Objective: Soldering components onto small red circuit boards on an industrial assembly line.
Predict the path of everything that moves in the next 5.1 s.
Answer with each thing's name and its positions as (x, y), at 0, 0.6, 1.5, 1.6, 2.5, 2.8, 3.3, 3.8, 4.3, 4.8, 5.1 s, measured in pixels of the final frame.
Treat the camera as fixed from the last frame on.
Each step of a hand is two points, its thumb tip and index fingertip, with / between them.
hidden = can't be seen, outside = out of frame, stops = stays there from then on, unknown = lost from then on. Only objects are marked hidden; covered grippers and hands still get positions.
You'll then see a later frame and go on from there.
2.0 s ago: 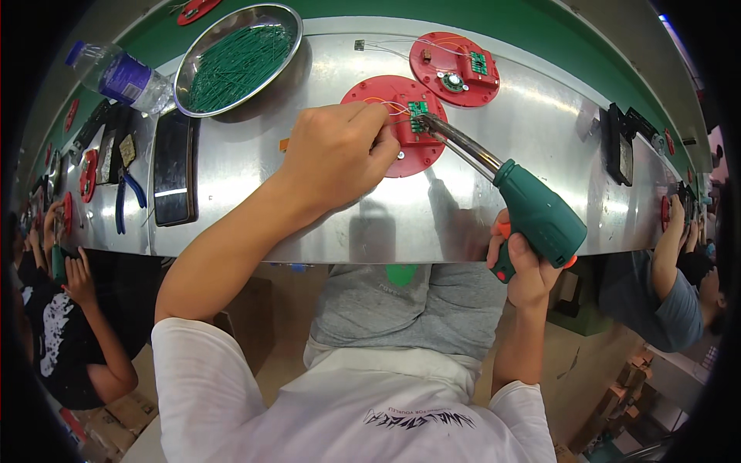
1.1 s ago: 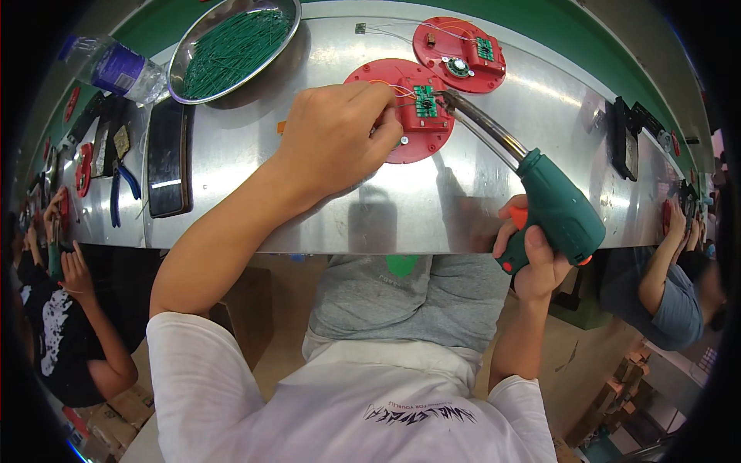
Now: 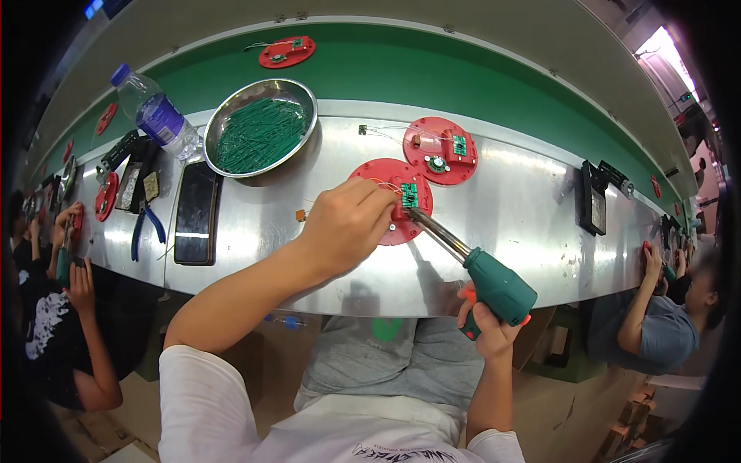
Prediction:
green soldering gun: (498, 286) (501, 278) (559, 233) (559, 228) (564, 244) (557, 260) (569, 279) (573, 276) (575, 275) (575, 272) (573, 269)
red disc with circuit board: (390, 201) (390, 201) (390, 201) (390, 201) (390, 201) (390, 198) (305, 50) (302, 29) stops
red disc with circuit board: (287, 52) (287, 52) (287, 52) (287, 52) (287, 52) (287, 52) (287, 52) (447, 71) (443, 148) stops
left hand: (386, 208)/(389, 202) (390, 208)/(392, 201) (402, 209)/(400, 202) (405, 207)/(402, 202) (411, 203)/(404, 200) (399, 223)/(403, 177) (361, 46)/(354, 35) (434, 74)/(424, 61) (344, 124)/(346, 115) (274, 108)/(275, 102) (265, 91)/(267, 88)
right hand: (477, 303)/(476, 282) (478, 297)/(478, 278) (557, 255)/(532, 249) (563, 256)/(539, 252) (547, 259)/(529, 254) (544, 265)/(527, 254) (556, 280)/(545, 264) (563, 275)/(542, 260) stops

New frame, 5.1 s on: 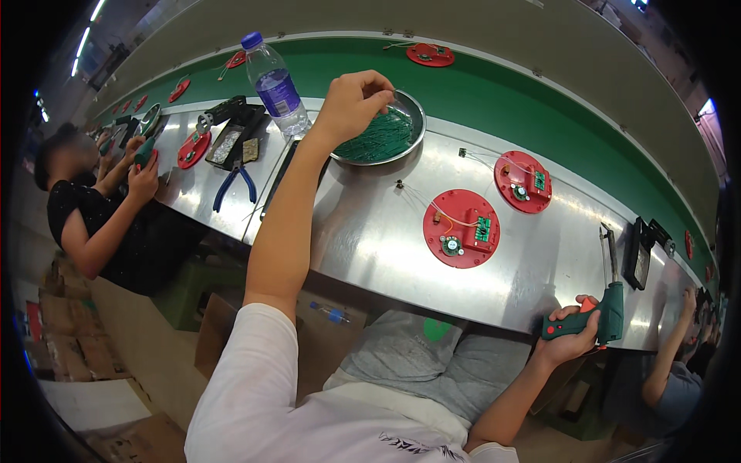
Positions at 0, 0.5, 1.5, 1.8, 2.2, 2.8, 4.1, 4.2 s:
green soldering gun: (611, 313) (583, 313) (554, 313) (555, 313) (555, 309) (585, 302) (547, 319) (547, 319)
short green wire: (391, 104) (419, 139) (476, 227) (479, 227) (478, 227) (476, 225) hidden hidden
left hand: (389, 97)/(389, 95) (467, 206)/(466, 201) (461, 236)/(460, 237) (464, 234)/(460, 235) (464, 234)/(461, 235) (461, 231)/(465, 229) stops
right hand: (600, 313)/(588, 297) (560, 321)/(566, 291) (529, 328)/(534, 306) (529, 328)/(535, 306) (531, 326)/(534, 304) (573, 313)/(556, 298) (522, 329)/(527, 312) (523, 329)/(527, 310)

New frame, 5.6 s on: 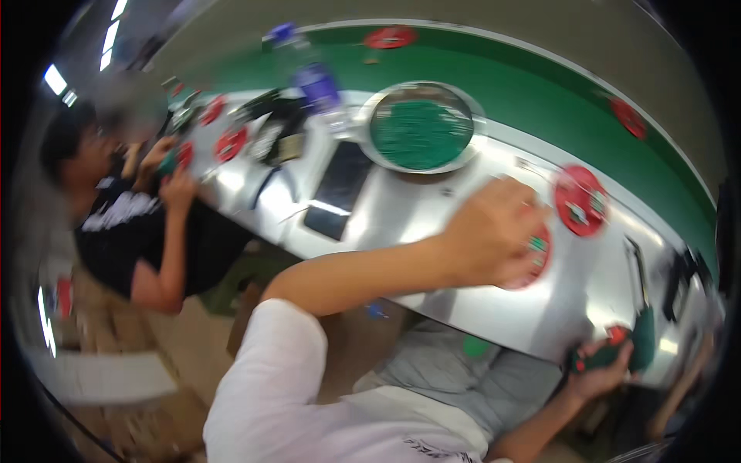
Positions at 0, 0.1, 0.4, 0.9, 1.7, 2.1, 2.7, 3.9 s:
green soldering gun: (640, 338) (640, 343) (640, 354) (642, 349) (643, 354) (645, 355) (648, 350) (621, 339)
red disc with circuit board: (523, 252) (519, 252) (568, 171) (600, 130) stops
red disc with circuit board: (580, 200) (580, 200) (580, 200) (578, 217) (556, 244) stops
left hand: (531, 257)/(543, 218) (526, 265)/(547, 225) (556, 202)/(575, 163) (569, 247)/(581, 200) (466, 125)/(461, 120) (472, 112)/(469, 108) (490, 135)/(493, 131) (555, 248)/(556, 243)
right hand: (632, 344)/(617, 333) (633, 346)/(619, 333) (629, 354)/(623, 340) (632, 352)/(622, 337) (633, 356)/(622, 340) (634, 357)/(624, 341) (636, 350)/(625, 336) (600, 346)/(608, 328)

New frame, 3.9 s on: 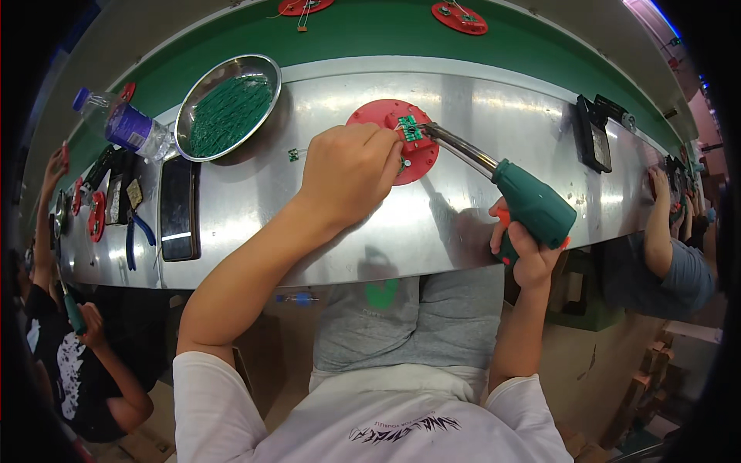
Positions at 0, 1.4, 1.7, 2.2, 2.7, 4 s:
green soldering gun: (533, 203) (535, 193) (520, 191) (528, 183) (551, 186) (536, 207)
right hand: (510, 222)/(509, 198) (519, 211)/(513, 184) (500, 212)/(492, 201) (510, 205)/(500, 193) (537, 203)/(516, 186) (511, 234)/(512, 197)

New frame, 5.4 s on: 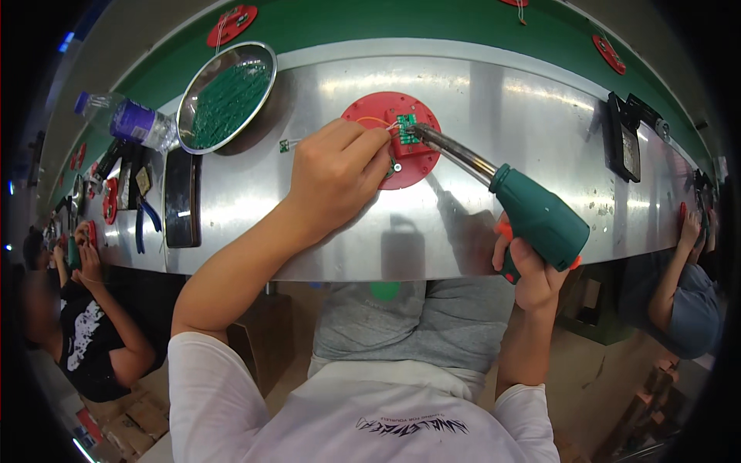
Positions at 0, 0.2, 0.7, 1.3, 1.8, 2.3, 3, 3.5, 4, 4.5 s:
green soldering gun: (538, 216) (541, 205) (558, 203) (570, 200) (621, 229) (628, 247) (629, 240) (625, 228) (616, 222) (629, 222)
red disc with circuit board: (390, 140) (390, 140) (390, 140) (415, 124) (472, 63) (571, 27) stops
red disc with circuit board: (515, 2) (515, 2) (515, 2) (515, 2) (515, 2) (563, 14) (553, 41) (400, 163) stops
red disc with circuit board: (232, 25) (232, 25) (232, 25) (232, 25) (232, 25) (232, 25) (232, 25) (232, 25) outside (496, 125)
left hand: (382, 149)/(384, 139) (385, 143)/(385, 135) (385, 147)/(390, 136) (395, 133)/(397, 123) (395, 66)/(398, 60) (575, 37)/(571, 17) (542, 42)/(532, 40) (382, 23)/(371, 18) outside (456, 83)/(475, 69)
right hand: (512, 238)/(507, 216) (515, 232)/(509, 205) (537, 228)/(524, 193) (551, 224)/(532, 200) (607, 236)/(595, 223) (615, 241)/(609, 225) (618, 236)/(605, 224) (612, 223)/(601, 211) (604, 214)/(590, 212) (615, 215)/(602, 210)

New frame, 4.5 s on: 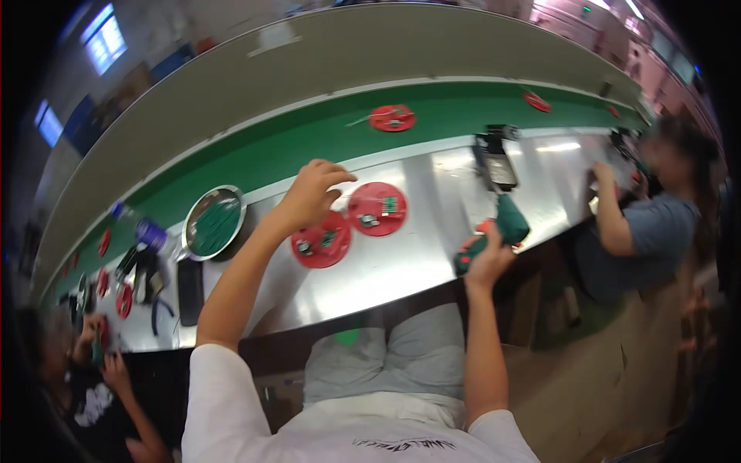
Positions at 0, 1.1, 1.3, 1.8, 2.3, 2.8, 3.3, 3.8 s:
green soldering gun: (509, 221) (511, 217) (513, 219) (514, 218) (453, 264) (421, 286) (417, 279) (419, 285)
short green wire: hidden hidden hidden (216, 206) (275, 238) (318, 261) stops
left hand: (340, 196)/(350, 182) (255, 210)/(252, 208) (223, 221)/(220, 221) (210, 202)/(210, 199) (269, 243)/(267, 239) (310, 269)/(309, 265) stops
right hand: (492, 224)/(483, 227) (499, 223)/(488, 221) (501, 224)/(491, 222) (501, 226)/(491, 222) (435, 284)/(430, 261) (403, 309)/(401, 291) (403, 303)/(399, 286) (403, 305)/(400, 284)

